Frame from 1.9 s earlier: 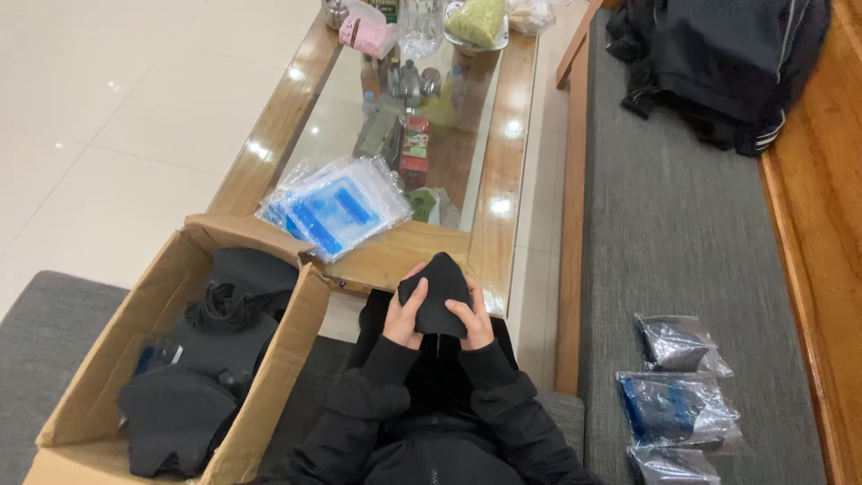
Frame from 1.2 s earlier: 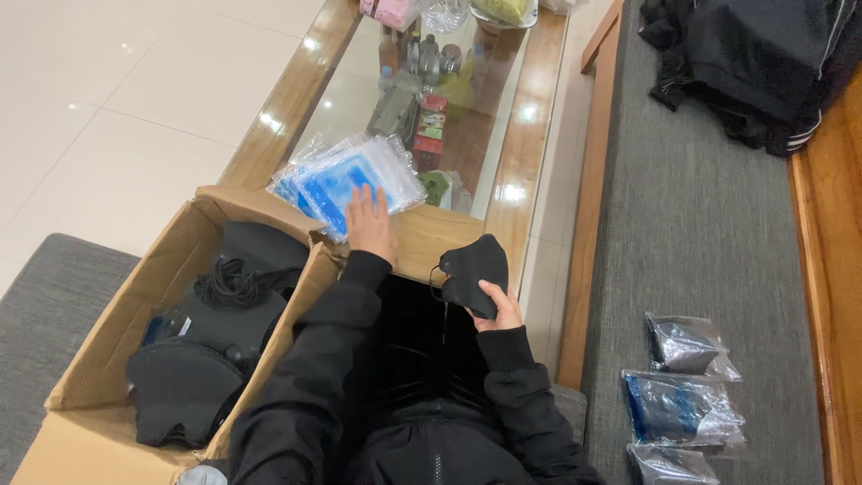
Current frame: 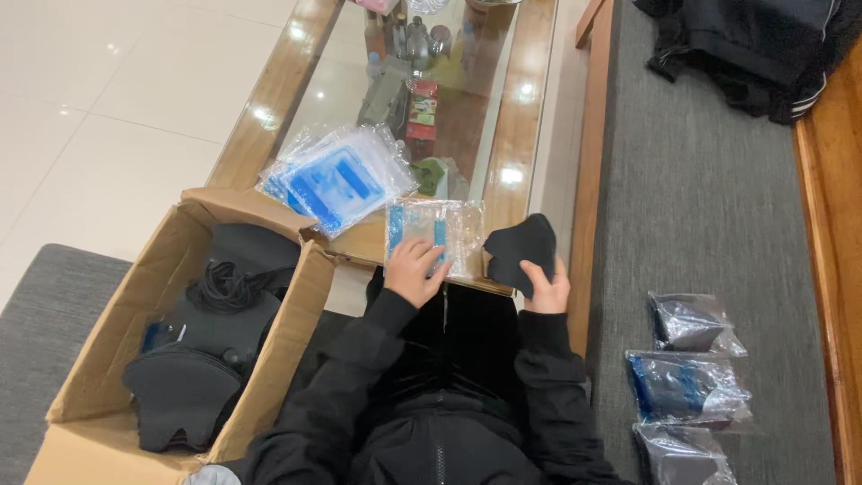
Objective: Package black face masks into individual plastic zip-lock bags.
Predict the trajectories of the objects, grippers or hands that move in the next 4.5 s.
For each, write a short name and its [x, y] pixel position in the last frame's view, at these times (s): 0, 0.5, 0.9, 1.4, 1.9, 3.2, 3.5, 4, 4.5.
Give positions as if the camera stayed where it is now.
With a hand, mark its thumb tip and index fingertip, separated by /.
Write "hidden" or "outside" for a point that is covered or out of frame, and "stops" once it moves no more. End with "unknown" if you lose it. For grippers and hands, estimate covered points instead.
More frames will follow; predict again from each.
bundle of folded black face masks: [521, 252] [487, 258] [483, 266] [487, 261] [482, 265] [460, 264] [461, 271] [451, 264] [411, 245]
clear zip-lock bag with blue stripe: [434, 238] [421, 235] [439, 222] [459, 224] [465, 227] [441, 253] [443, 252] [449, 264] [424, 252]
left hand: [451, 267]/[445, 250] [445, 251]/[442, 251] [452, 259]/[449, 259] [469, 271]/[480, 242] [452, 271]/[411, 232] [468, 288]/[457, 266] [436, 262]/[438, 257] [444, 276]/[446, 262] [406, 246]/[419, 246]
right hand: [519, 258]/[538, 252] [491, 264]/[506, 248] [482, 273]/[491, 256] [482, 265]/[493, 247] [494, 257]/[500, 255] [466, 276]/[494, 259] [474, 276]/[488, 254] [471, 269]/[485, 253] [493, 264]/[519, 244]

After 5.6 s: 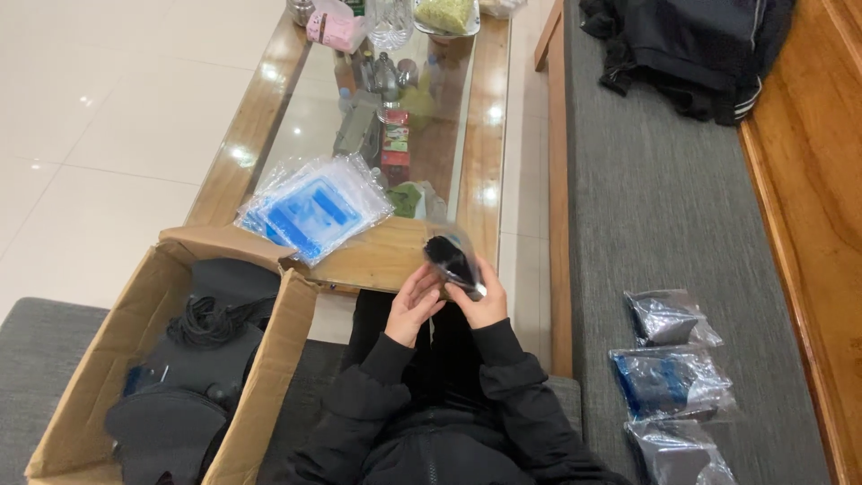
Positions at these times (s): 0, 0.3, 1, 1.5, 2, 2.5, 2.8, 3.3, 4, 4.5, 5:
bundle of folded black face masks: [451, 263] [454, 266] [617, 337] [648, 334] stops
clear zip-lock bag with blue stripe: [453, 260] [455, 264] [620, 335] [658, 333] stops
stack of black face masks: [226, 296] [226, 296] [226, 296] [226, 296] [226, 296] [226, 296] [226, 296] [232, 280] [232, 276] [165, 252] [385, 222]
left hand: [439, 292]/[426, 263] [435, 298]/[430, 273] [433, 332]/[438, 318] [428, 331]/[434, 317] [426, 330]/[433, 317] [284, 378]/[282, 349] [114, 348]/[88, 329] [213, 262]/[180, 259] [218, 262]/[175, 256] [153, 252]/[116, 254] [373, 228]/[365, 205]
right hand: [442, 286]/[470, 252] [452, 281]/[472, 254] [601, 340]/[633, 349] [649, 337]/[676, 351] [646, 327]/[697, 337] [424, 339]/[417, 335] [427, 338]/[420, 333] [427, 339]/[420, 333] [429, 336]/[421, 333] [428, 337]/[420, 331] [421, 292]/[449, 240]

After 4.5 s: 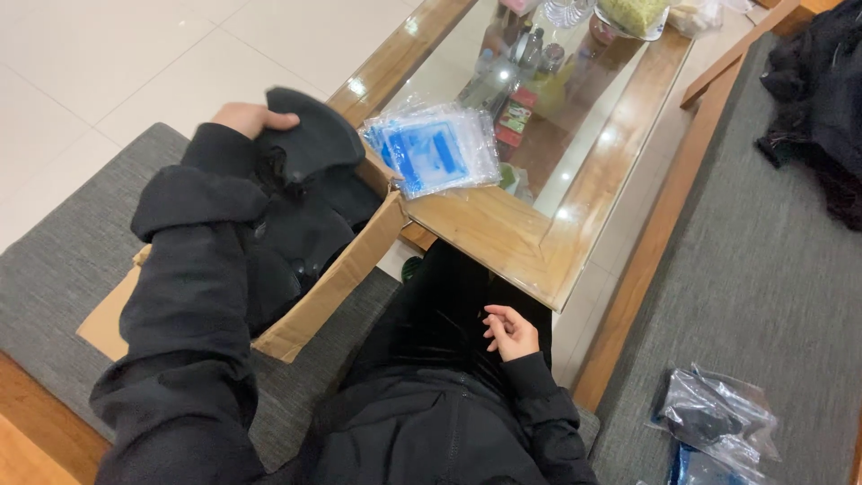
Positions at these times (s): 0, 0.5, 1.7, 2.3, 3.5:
stack of black face masks: [312, 137] [510, 195] [537, 248] [482, 265] [463, 257]
left hand: [308, 133]/[274, 122] [502, 195]/[504, 170] [517, 299]/[515, 279] [495, 280]/[488, 275] [477, 271]/[474, 265]
right hand: [491, 318]/[485, 310] [515, 274]/[567, 238] [543, 264]/[564, 254] [499, 284]/[535, 261] [543, 266]/[547, 273]

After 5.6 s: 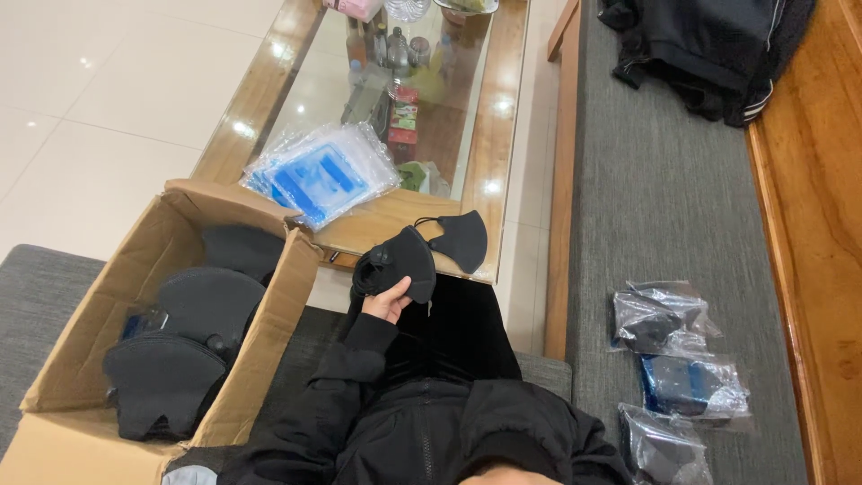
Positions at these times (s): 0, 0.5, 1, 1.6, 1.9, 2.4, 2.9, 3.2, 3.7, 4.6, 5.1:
black face mask: hidden hidden hidden hidden [424, 262] [458, 227] [459, 233] stops

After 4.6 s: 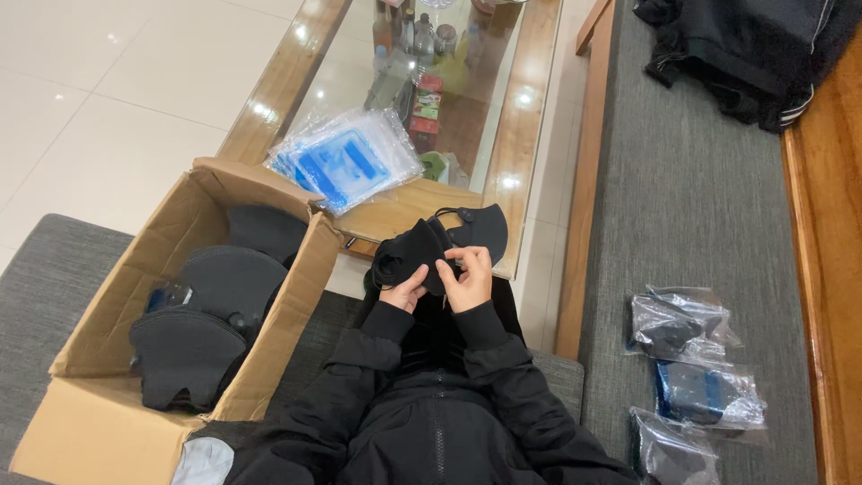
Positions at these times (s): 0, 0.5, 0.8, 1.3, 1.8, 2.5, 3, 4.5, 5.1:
right hand: [436, 263]/[443, 255] [440, 263]/[439, 258] [478, 244]/[482, 244] [490, 246]/[505, 240] [490, 249]/[504, 238] [442, 265]/[454, 240] [440, 267]/[446, 239] [488, 247]/[500, 242] [490, 248]/[502, 235]

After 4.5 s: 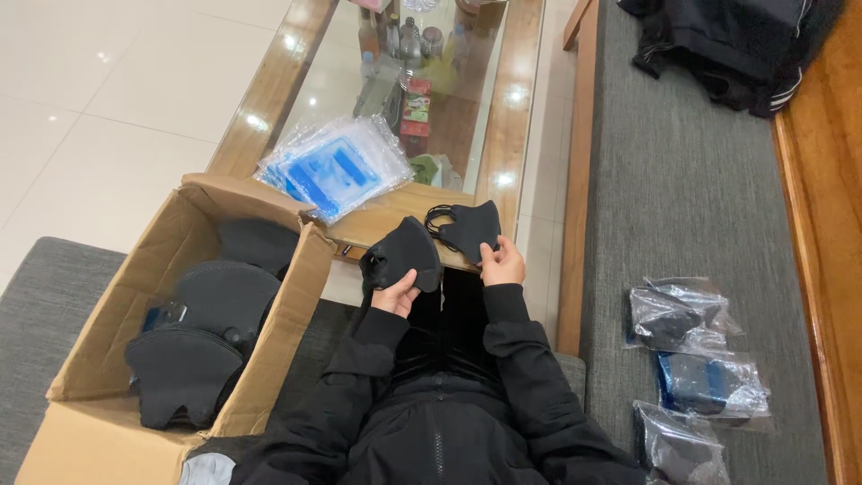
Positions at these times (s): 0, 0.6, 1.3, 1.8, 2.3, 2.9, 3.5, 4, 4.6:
black face mask: hidden hidden hidden hidden hidden [435, 253] [470, 231] stops
right hand: [482, 246]/[494, 240] [484, 247]/[495, 233] [429, 271]/[443, 238] [432, 268]/[441, 241] [426, 275]/[427, 265] [453, 253]/[458, 248] [481, 245]/[495, 240] [479, 246]/[489, 233] [429, 268]/[445, 237]

